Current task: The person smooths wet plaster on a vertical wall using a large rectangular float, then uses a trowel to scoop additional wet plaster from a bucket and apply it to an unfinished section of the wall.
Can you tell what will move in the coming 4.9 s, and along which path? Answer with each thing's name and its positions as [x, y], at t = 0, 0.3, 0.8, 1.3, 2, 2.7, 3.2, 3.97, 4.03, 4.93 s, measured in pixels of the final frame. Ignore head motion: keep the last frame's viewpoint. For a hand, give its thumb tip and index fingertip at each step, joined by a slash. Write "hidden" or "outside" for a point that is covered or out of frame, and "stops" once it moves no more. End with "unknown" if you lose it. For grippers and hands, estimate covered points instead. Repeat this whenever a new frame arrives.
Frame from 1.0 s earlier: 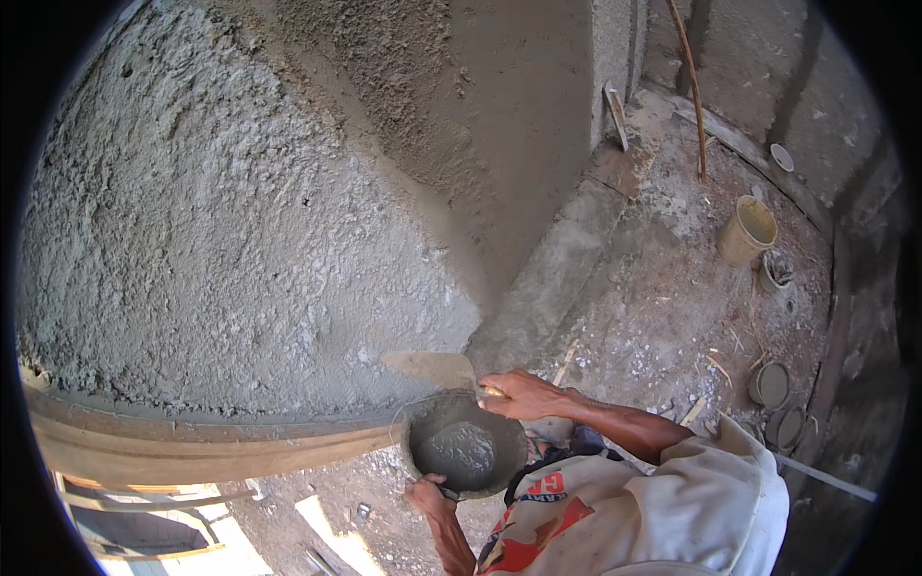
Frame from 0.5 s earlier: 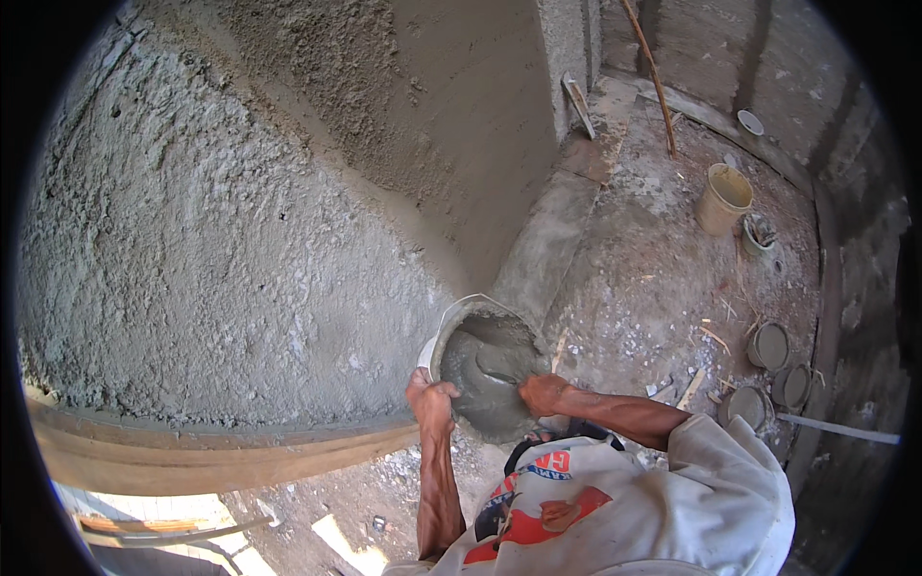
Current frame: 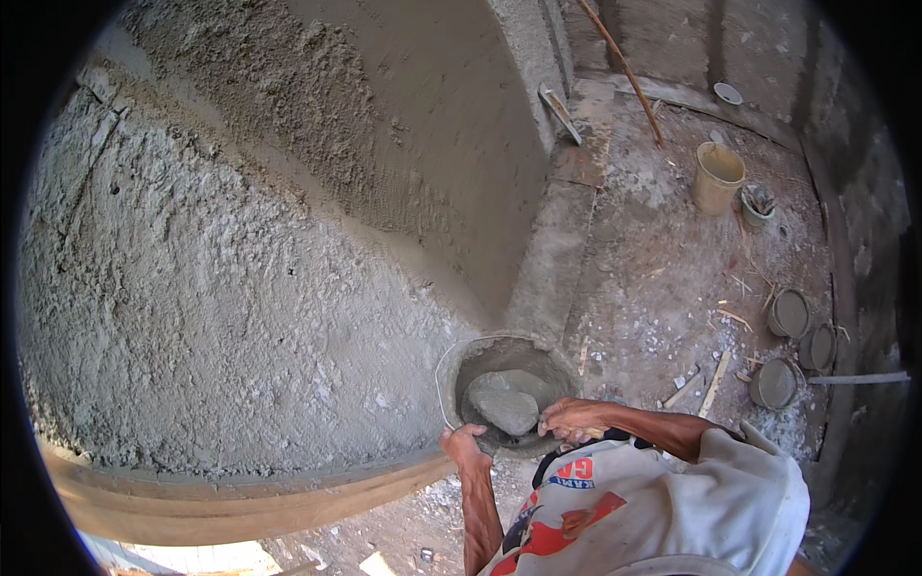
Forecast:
metal trowel with wooden handle: [519, 408] [571, 264] [514, 147] [508, 388] [505, 401] [449, 179] [487, 383] [528, 365] [516, 344] [394, 270]
white plaster bucket with wire handle: [510, 395] [491, 430] [474, 472] [500, 411] [493, 398] [476, 473] [480, 417] [509, 378] [496, 381] [494, 416]
left hand: [478, 428]/[466, 417] [468, 460]/[462, 455] [455, 508]/[448, 505] [470, 446]/[463, 440] [465, 438]/[451, 431] [453, 506]/[450, 502] [451, 447]/[444, 437] [478, 413]/[462, 410] [477, 420]/[464, 418] [467, 464]/[458, 455]
right hand: [549, 428]/[548, 434] [588, 313]/[573, 300] [501, 176]/[508, 165] [546, 402]/[542, 398] [543, 419]/[534, 423] [458, 207]/[465, 195] [527, 402]/[524, 394] [555, 388]/[552, 388] [559, 370]/[551, 372] [452, 301]/[438, 290]

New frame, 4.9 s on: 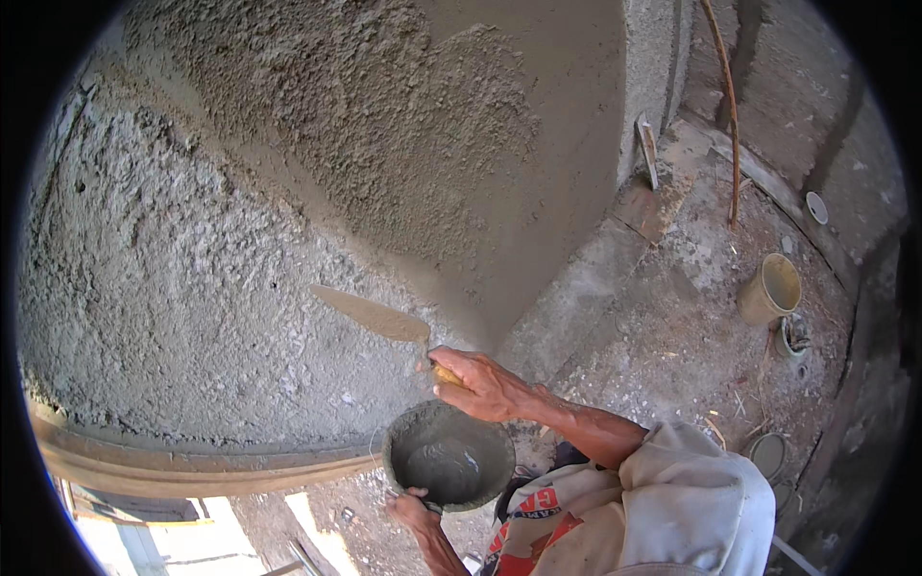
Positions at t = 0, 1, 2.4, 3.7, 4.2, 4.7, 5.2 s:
metal trowel with wooden handle: [392, 325] [491, 406] [668, 184] [499, 397] [479, 439] [674, 287] [495, 171]
white plaster bucket with wire handle: [449, 456] [463, 429] [457, 458] [478, 415] [486, 412] [461, 434] [459, 469]
left hand: [406, 489]/[402, 478] [433, 452]/[420, 441] [424, 478]/[419, 474] [442, 439]/[431, 424] [445, 432]/[432, 422] [438, 454]/[430, 449] [429, 496]/[423, 488]
right hand: [439, 389]/[432, 365] [519, 437]/[530, 429] [650, 176]/[670, 184] [521, 422]/[528, 413] [504, 475]/[503, 475] [654, 338]/[653, 315] [509, 229]/[508, 205]

